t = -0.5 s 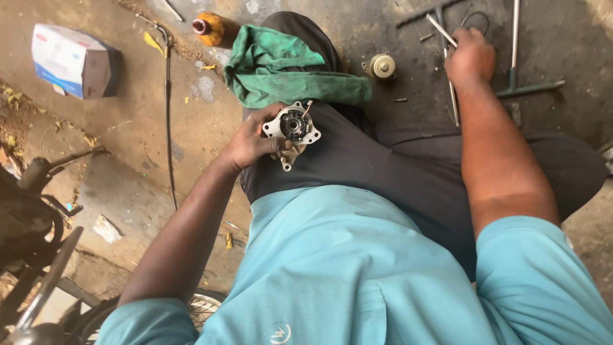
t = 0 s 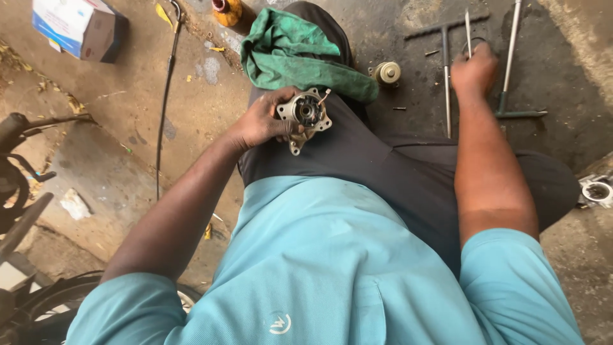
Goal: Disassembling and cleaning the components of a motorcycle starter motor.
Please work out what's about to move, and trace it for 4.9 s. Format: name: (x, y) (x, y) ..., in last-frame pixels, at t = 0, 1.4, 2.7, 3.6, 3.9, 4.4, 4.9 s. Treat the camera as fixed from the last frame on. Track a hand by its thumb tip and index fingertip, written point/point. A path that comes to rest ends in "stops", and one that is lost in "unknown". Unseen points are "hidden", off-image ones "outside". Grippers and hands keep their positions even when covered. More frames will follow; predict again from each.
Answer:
flat-tip screwdriver: (469, 43) (473, 20) (321, 104) (313, 115) (315, 121) (317, 120) (317, 129)
left hand: (301, 129)/(307, 109) (306, 119)/(310, 97) (307, 121)/(308, 93) (314, 124)/(311, 90) (317, 122)/(312, 94) stops
right hand: (462, 61)/(471, 57) (456, 31)/(461, 27) (312, 105)/(312, 97) (319, 102)/(312, 97) (318, 104)/(315, 100) (319, 107)/(320, 102) (320, 109)/(314, 104)

